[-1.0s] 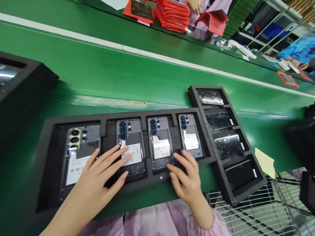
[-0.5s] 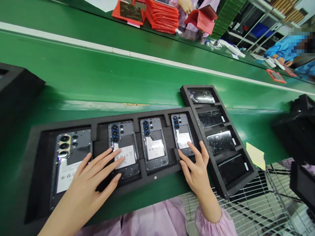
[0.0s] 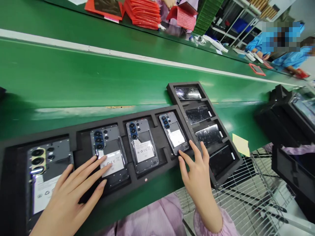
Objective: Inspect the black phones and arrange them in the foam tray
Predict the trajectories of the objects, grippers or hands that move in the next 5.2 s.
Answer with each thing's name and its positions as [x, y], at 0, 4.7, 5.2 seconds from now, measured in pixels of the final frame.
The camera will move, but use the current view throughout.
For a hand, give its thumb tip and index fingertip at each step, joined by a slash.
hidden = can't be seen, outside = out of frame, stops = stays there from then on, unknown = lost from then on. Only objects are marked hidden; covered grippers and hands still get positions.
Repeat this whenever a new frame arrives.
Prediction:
right hand: [181, 155]/[177, 151] outside outside

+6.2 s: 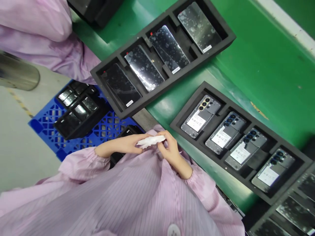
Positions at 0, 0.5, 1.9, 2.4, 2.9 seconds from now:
white tissue: [151, 141] [158, 130] [156, 143] [165, 144] [165, 144]
left hand: [149, 148]/[152, 143] [158, 126]/[157, 133] [155, 130]/[166, 122] [160, 122]/[162, 125] [162, 119]/[168, 130]
right hand: [156, 141]/[152, 138] [166, 134]/[172, 121] [164, 141]/[152, 135] [181, 137]/[170, 135] [178, 140]/[170, 137]

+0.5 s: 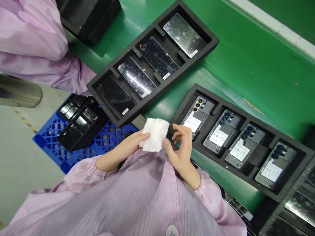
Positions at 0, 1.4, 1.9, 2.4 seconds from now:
white tissue: [155, 134] [152, 148] [162, 148] [162, 148]
left hand: [154, 130]/[154, 137] [149, 135]/[161, 126] [157, 126]/[158, 129] [158, 123]/[165, 133]
right hand: [162, 138]/[167, 125] [161, 145]/[149, 140] [176, 140]/[165, 139] [174, 143]/[166, 141]

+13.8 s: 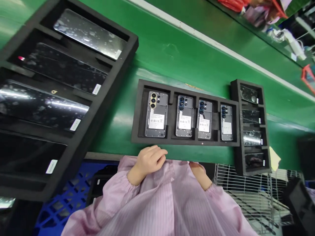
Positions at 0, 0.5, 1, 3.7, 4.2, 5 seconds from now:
black phone with gold camera rings: [157, 115] [157, 115] [157, 115] hidden hidden [177, 115]
black phone with blue camera rings: [185, 116] [185, 116] [185, 116] [184, 117] [178, 117] [187, 117]
left hand: [169, 155]/[165, 151] [169, 157]/[165, 154] [155, 132]/[152, 130] unknown

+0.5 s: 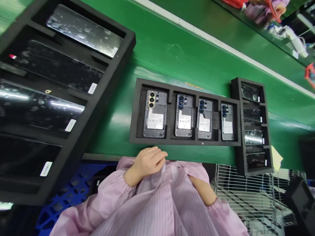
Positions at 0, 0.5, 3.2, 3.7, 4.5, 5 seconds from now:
black phone with gold camera rings: [156, 114] [156, 114] hidden hidden [177, 115] [174, 121]
black phone with blue camera rings: [184, 115] [184, 115] [184, 117] [177, 116] [187, 117] [181, 121]
left hand: [169, 158]/[165, 154] [154, 132]/[151, 130] unknown

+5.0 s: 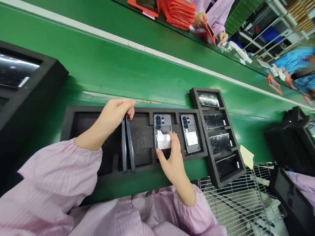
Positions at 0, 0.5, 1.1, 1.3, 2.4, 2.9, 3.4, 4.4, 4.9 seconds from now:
black phone with gold camera rings: [124, 144] [120, 147] [115, 150] [115, 150] [117, 147] [116, 146] [117, 145] [125, 136] [124, 134]
black phone with blue camera rings: [131, 144] [128, 145] [121, 148] [122, 150] [124, 145] [123, 143] [123, 142] [131, 135] [130, 133]
black phone with blue camera rings: [163, 134] [160, 135] [129, 145] [129, 145] [130, 143] [129, 142] [130, 139] [136, 135] [135, 133]
black phone with blue camera rings: [190, 133] [190, 133] [190, 133] [188, 133] [175, 141] [153, 133] [145, 137] [141, 135] [141, 136]
left hand: [140, 97]/[126, 112] [132, 111]/[138, 106] [135, 102]/[137, 116] [135, 103]/[138, 116] [132, 97]/[142, 108] [135, 95]/[142, 108] [136, 90]/[143, 105] [136, 105]/[148, 106] [141, 121]/[149, 110]
right hand: [159, 146]/[169, 131] [160, 146]/[154, 141] [186, 127]/[188, 123] [187, 123]/[191, 124] [179, 136]/[175, 134] [155, 120]/[151, 126] [148, 128]/[145, 122] [124, 142]/[136, 118] [118, 158]/[138, 113]

